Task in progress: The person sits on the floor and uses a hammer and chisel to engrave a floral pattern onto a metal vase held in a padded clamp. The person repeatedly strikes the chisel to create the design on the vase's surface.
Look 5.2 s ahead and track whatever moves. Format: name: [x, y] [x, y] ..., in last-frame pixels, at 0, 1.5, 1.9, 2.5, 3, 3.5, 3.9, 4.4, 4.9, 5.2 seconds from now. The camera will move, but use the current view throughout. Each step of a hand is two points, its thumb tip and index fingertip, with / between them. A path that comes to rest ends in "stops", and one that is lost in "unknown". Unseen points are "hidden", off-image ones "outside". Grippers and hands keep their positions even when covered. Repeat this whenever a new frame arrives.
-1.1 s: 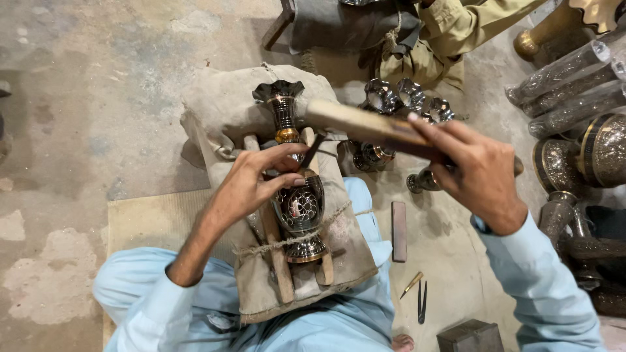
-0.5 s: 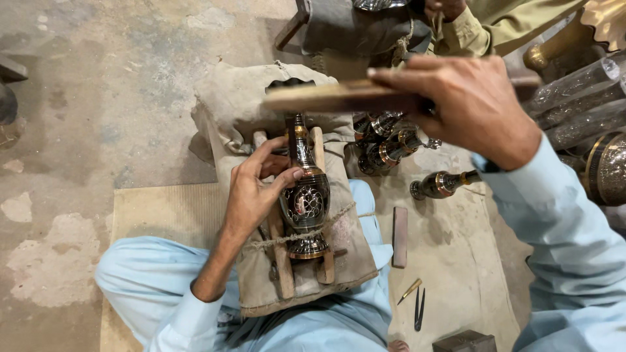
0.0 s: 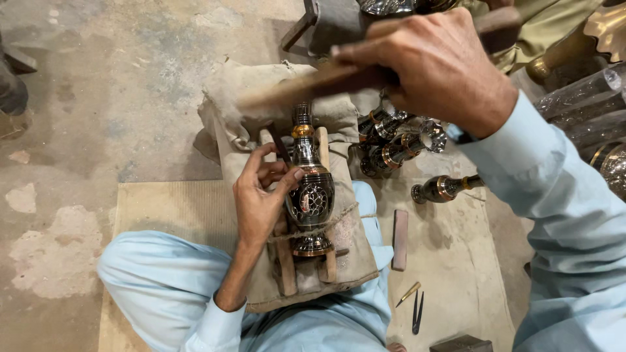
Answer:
wooden striking stick (mallet): [377, 64] [409, 106] [424, 155] [402, 123] [395, 105] [382, 83] [377, 89] [438, 135] [446, 156] [438, 189]
small dark metal chisel: [283, 152] [331, 163] [335, 177] [313, 154] [296, 154] [281, 153] [310, 153] [333, 165] [339, 179] [341, 185]
left hand: [301, 168]/[280, 141] [315, 185]/[329, 154] [312, 191]/[339, 167] [309, 177]/[309, 143] [302, 176]/[291, 142] [298, 171]/[283, 144] [311, 180]/[305, 144] [317, 186]/[332, 154] [320, 193]/[343, 168] [319, 196]/[339, 177]
right hand: [382, 77]/[341, 47] [434, 150]/[446, 105] [444, 182]/[442, 143] [437, 148]/[418, 99] [412, 116]/[378, 69] [383, 90]/[343, 52] [424, 122]/[408, 78] [433, 197]/[452, 168] [433, 204]/[447, 178] [429, 214]/[441, 183]

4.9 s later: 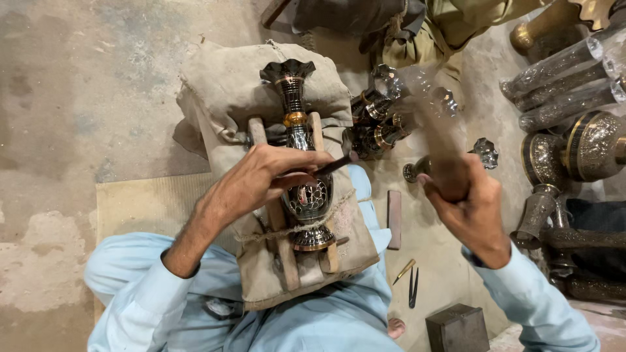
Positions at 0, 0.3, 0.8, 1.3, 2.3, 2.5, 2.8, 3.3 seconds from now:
wooden striking stick (mallet): [438, 137] [430, 171] [450, 192] [404, 186] [409, 141] [429, 86] [413, 110] [392, 93]
small dark metal chisel: [331, 167] [333, 174] [330, 174] [311, 179] [300, 158] [290, 150] [289, 154] [279, 153]
left hand: [312, 183]/[334, 155] [311, 187]/[330, 165] [310, 187]/[329, 169] [308, 193]/[331, 177] [294, 177]/[300, 145] [292, 174]/[286, 141] [289, 176]/[285, 142] [291, 175]/[276, 143]
right hand: [426, 187]/[440, 159] [422, 196]/[433, 165] [430, 192]/[459, 168] [442, 191]/[442, 164] [443, 160]/[436, 115] [436, 136]/[448, 81] [433, 111]/[406, 73] [399, 100]/[363, 59]

